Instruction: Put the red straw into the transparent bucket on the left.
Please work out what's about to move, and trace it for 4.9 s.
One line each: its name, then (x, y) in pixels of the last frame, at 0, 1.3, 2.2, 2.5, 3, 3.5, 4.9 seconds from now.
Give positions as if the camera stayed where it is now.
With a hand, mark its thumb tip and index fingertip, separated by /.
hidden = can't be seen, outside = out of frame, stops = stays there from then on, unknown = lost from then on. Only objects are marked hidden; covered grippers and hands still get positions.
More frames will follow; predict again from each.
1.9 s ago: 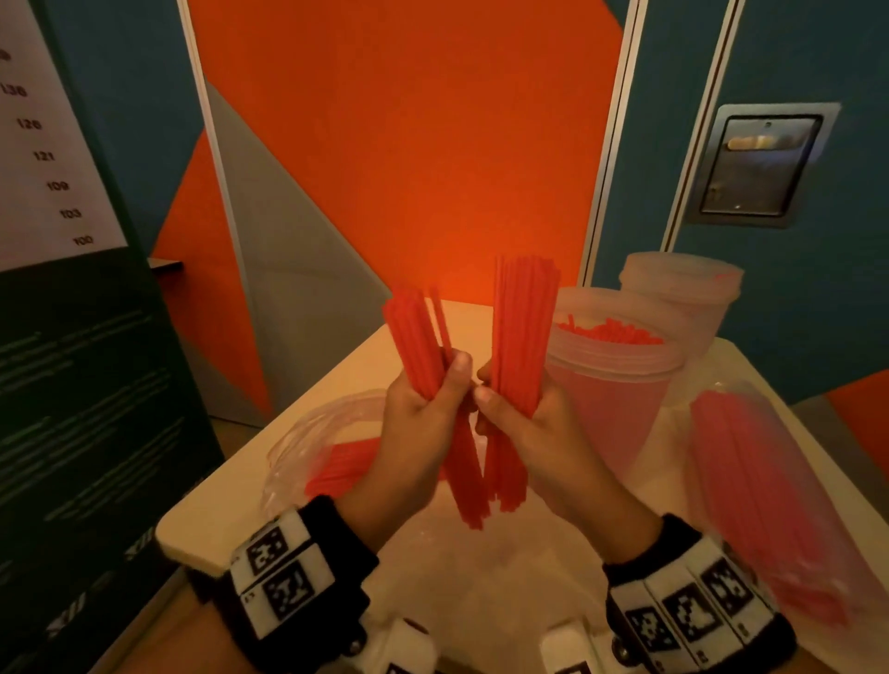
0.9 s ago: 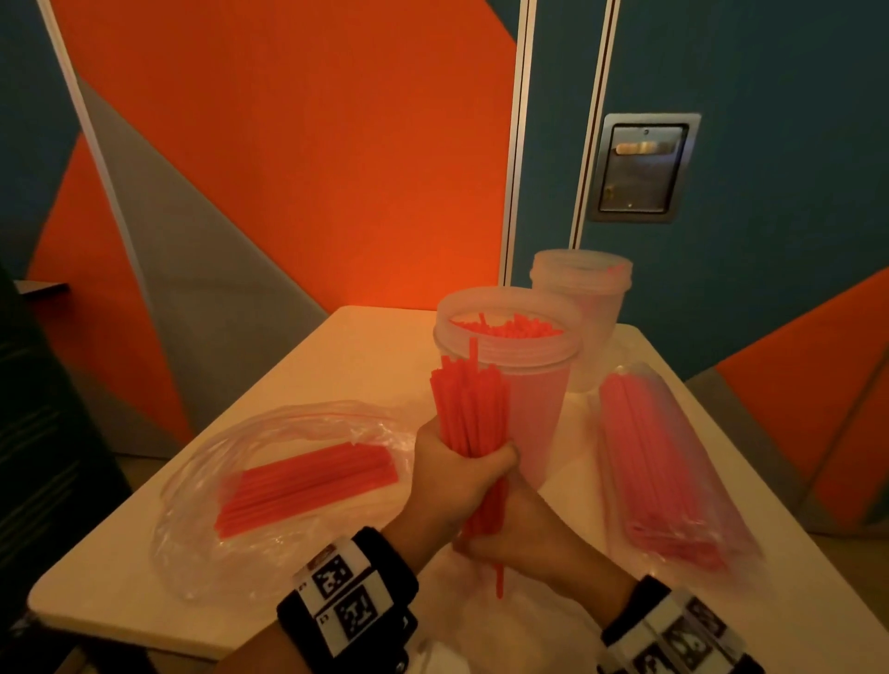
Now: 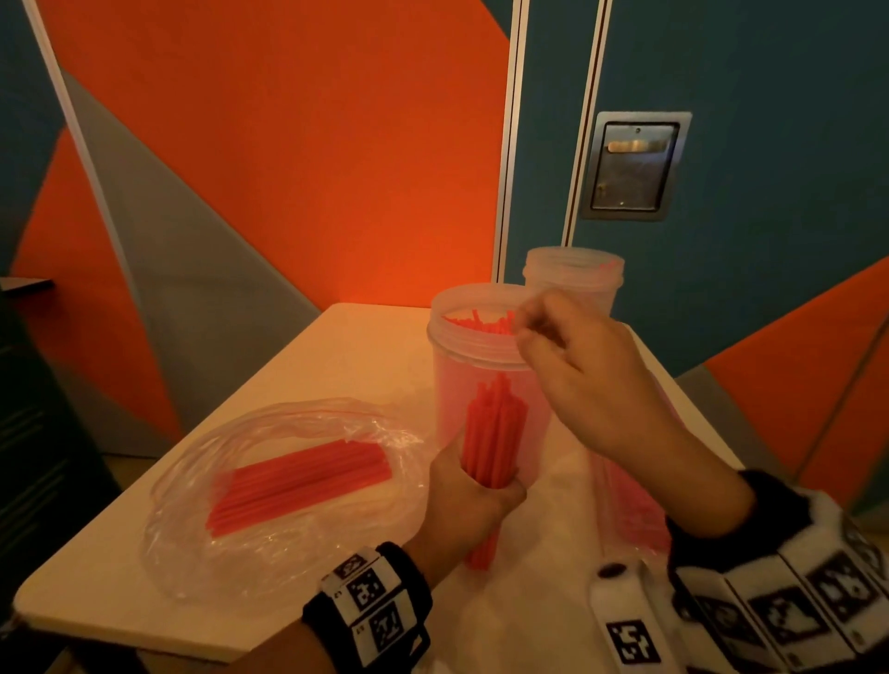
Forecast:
bundle of red straws: (489, 468) (486, 396) (547, 244) (563, 245) (575, 255) (517, 389) hidden
transparent bucket of red straws: (493, 386) (493, 386) (493, 386) (501, 396) (517, 379) (517, 383) (534, 397)
left hand: (525, 481)/(511, 451) (523, 397)/(520, 379) (603, 284)/(520, 171) (455, 309)/(438, 299) (436, 334)/(450, 289) (442, 355)/(460, 304) (464, 363)/(486, 306)
right hand: (522, 324)/(510, 329) (425, 338)/(442, 313) (546, 178)/(556, 189) (599, 153)/(605, 171) (626, 155)/(637, 184) (505, 344)/(514, 348) (489, 388)/(508, 404)

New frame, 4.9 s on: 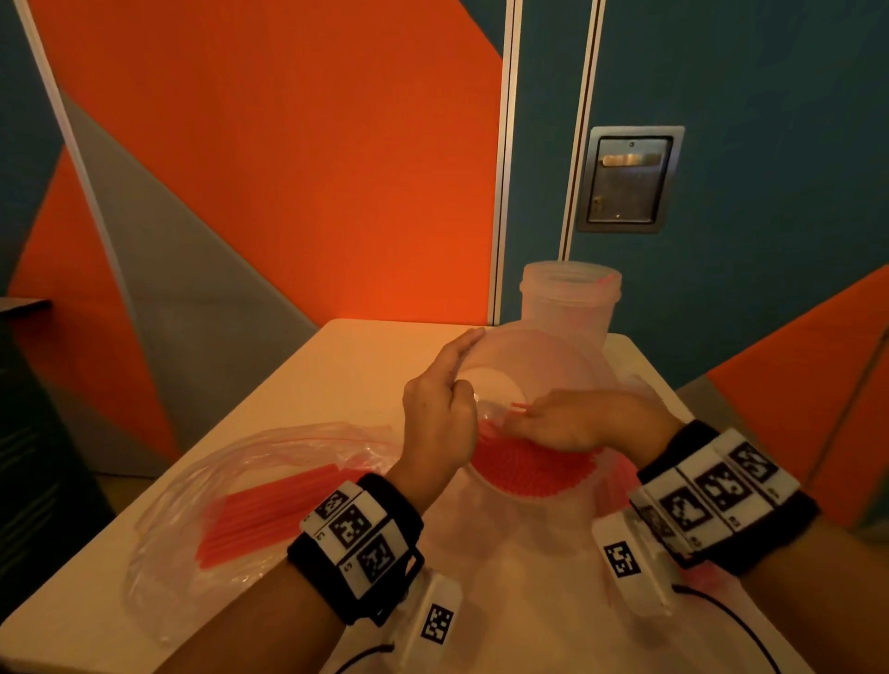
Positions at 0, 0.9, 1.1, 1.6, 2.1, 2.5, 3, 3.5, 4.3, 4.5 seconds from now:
bundle of red straws: (281, 514) (281, 514) (281, 514) (280, 507) (264, 513) (260, 514) (276, 551) (302, 540) (304, 498) (305, 532)
transparent bucket of red straws: (531, 420) (504, 423) (512, 412) stops
left hand: (459, 386)/(480, 327) (427, 319)/(445, 317) (342, 411)/(361, 427) (270, 521)/(283, 502) (252, 517)/(273, 490) (272, 516)/(274, 470) (302, 512)/(307, 502) (322, 505)/(325, 490) (319, 483)/(321, 471) (317, 497)/(325, 487)
right hand: (484, 411)/(505, 425) (497, 401)/(489, 345) (435, 411)/(416, 403) (311, 500)/(318, 502) (291, 517)/(280, 503) (287, 516)/(293, 517) (299, 545)/(294, 552) (334, 508)/(314, 519) (338, 485)/(312, 481) (324, 514)/(300, 520)

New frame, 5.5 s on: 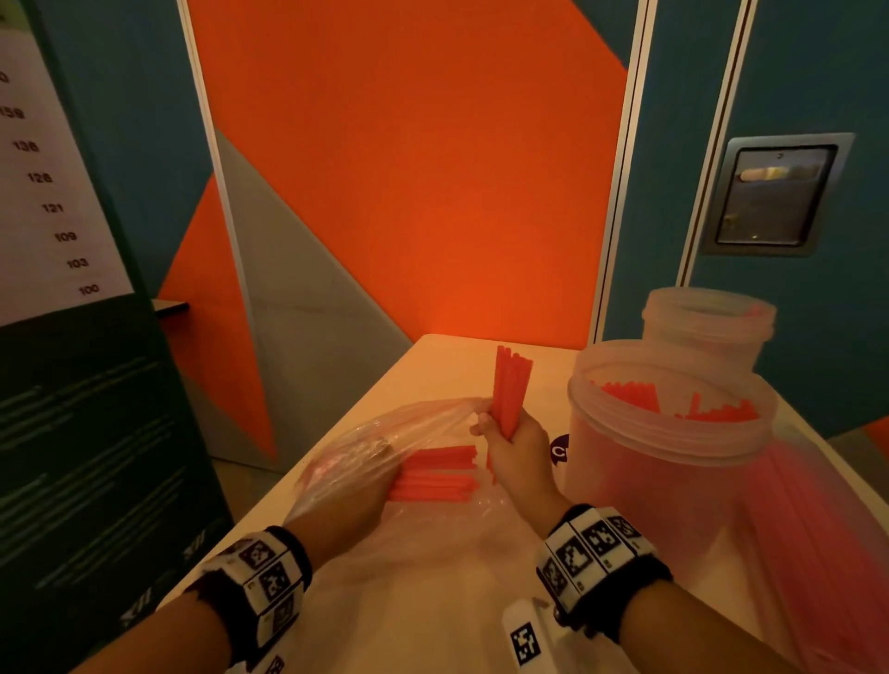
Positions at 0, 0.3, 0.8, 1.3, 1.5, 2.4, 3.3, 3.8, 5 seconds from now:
bundle of red straws: (506, 424) (502, 423) (498, 408) (629, 511) (647, 530) (687, 534) (675, 568) (658, 553) (647, 552)
clear plastic bag: (403, 479) (418, 512) stops
left hand: (397, 470)/(413, 450) (420, 433)/(422, 430) (529, 388)/(500, 359) (675, 509)/(650, 475) (699, 517)/(693, 492) (715, 566)/(699, 539) (716, 604)/(694, 583) (702, 566)/(678, 543) (669, 561)/(684, 562)
right hand: (483, 415)/(473, 408) (479, 423)/(473, 417) (489, 387)/(477, 393) (616, 491)/(602, 470) (624, 577)/(591, 512) (642, 504)/(665, 512) (647, 451)/(654, 434) (614, 452)/(636, 485) (584, 451)/(609, 484)

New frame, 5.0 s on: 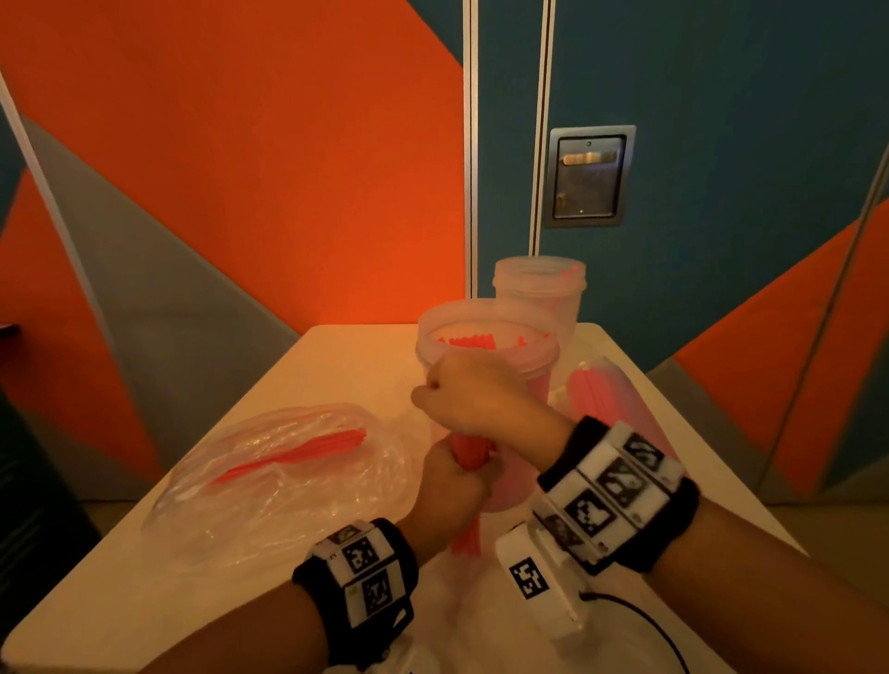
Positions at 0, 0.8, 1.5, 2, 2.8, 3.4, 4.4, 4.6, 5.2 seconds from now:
bundle of red straws: (471, 459) (502, 243) (515, 345) hidden hidden hidden hidden hidden hidden
thin bundle of red straws: (294, 454) (294, 454) (294, 454) (294, 454) (294, 454) (345, 459) (350, 477) (342, 453) (284, 405)
clear plastic bag: (278, 489) (278, 489) (278, 489) (278, 489) (278, 489) (278, 489) (278, 489) (278, 489) (289, 412)
left hand: (496, 465)/(500, 461) (547, 238)/(530, 245) (506, 340)/(499, 282) (474, 333)/(488, 314) (277, 470)/(303, 464) (318, 479)/(343, 428) (347, 481)/(346, 479) (336, 452)/(342, 457) (300, 407)/(323, 394)
right hand: (413, 388)/(436, 411) (472, 163)/(486, 172) (483, 310)/(489, 320) (481, 350)/(476, 351) (307, 457)/(307, 455) (359, 442)/(366, 437) (360, 484)/(366, 476) (370, 484)/(368, 448) (304, 404)/(329, 378)

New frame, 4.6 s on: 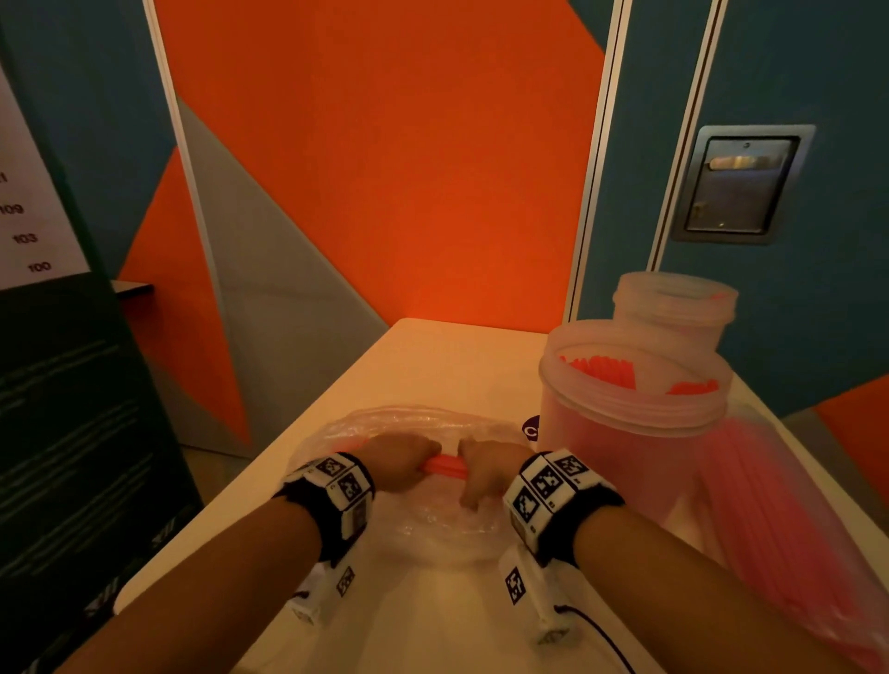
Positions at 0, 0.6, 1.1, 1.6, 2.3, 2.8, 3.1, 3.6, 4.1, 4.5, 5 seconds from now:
thin bundle of red straws: (433, 466) (385, 407) (403, 396) (393, 421) (427, 374) (524, 495) (522, 490) (530, 492) (660, 214) (651, 369) hidden
clear plastic bag: (417, 475) (414, 435) (421, 404) (424, 393) (495, 390) stops
left hand: (429, 464)/(433, 470) (402, 413)/(427, 403) (411, 423)/(424, 423) (418, 421)/(417, 422) (454, 355)/(460, 353) (551, 477)/(563, 487) (546, 465)/(566, 466) (538, 466)/(553, 476) (721, 200)/(690, 203) (705, 378)/(693, 357) (671, 383)/(660, 372)
right hand: (465, 509)/(463, 466) (411, 414)/(436, 387) (437, 439)/(428, 438) (452, 412)/(438, 413) (435, 398)/(451, 369) (472, 393)/(497, 421) (469, 401)/(497, 423) (481, 396)/(485, 385) (641, 100)/(638, 109) (647, 300)/(654, 315) (620, 340)/(609, 342)

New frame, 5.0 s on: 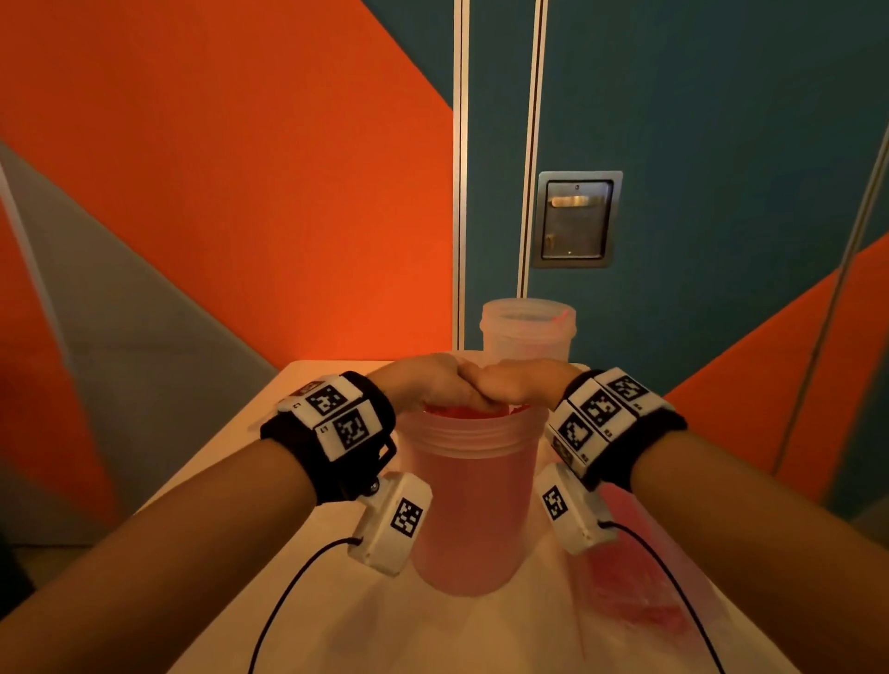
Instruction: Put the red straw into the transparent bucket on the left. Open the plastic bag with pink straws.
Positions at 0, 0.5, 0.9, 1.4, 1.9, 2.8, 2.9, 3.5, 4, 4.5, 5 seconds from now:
transparent bucket of red straws: (469, 479) (449, 474) (423, 452) (409, 462) (348, 420) (348, 408) stops
nearly empty transparent bucket: (528, 345) (528, 345) (528, 345) (528, 345) (528, 345) (524, 366) (523, 366) (550, 404) (555, 506) (545, 483) (545, 483)
plastic bag of pink straws: (628, 549) (628, 549) (628, 549) (628, 549) (613, 521) (462, 543) (445, 552) (324, 580) (322, 564) (271, 582) (236, 582)
left hand: (504, 403)/(497, 394) (454, 468)/(405, 432) (411, 421)/(375, 410) (372, 459)/(373, 434) (345, 408)/(342, 379) (433, 605)/(447, 528) (385, 633)/(393, 585) (320, 659)/(299, 586) (327, 638)/(326, 515) (254, 576)/(274, 536) (242, 584)/(253, 580)
right hand: (464, 369)/(462, 370) (514, 292)/(484, 322) (629, 389)/(627, 400) (618, 442)/(626, 446) (584, 477)/(616, 444) (509, 376)/(518, 334) (522, 348)/(532, 298) (541, 381)/(544, 367) (578, 508)/(598, 493) (402, 581)/(396, 561) (332, 637)/(314, 603)

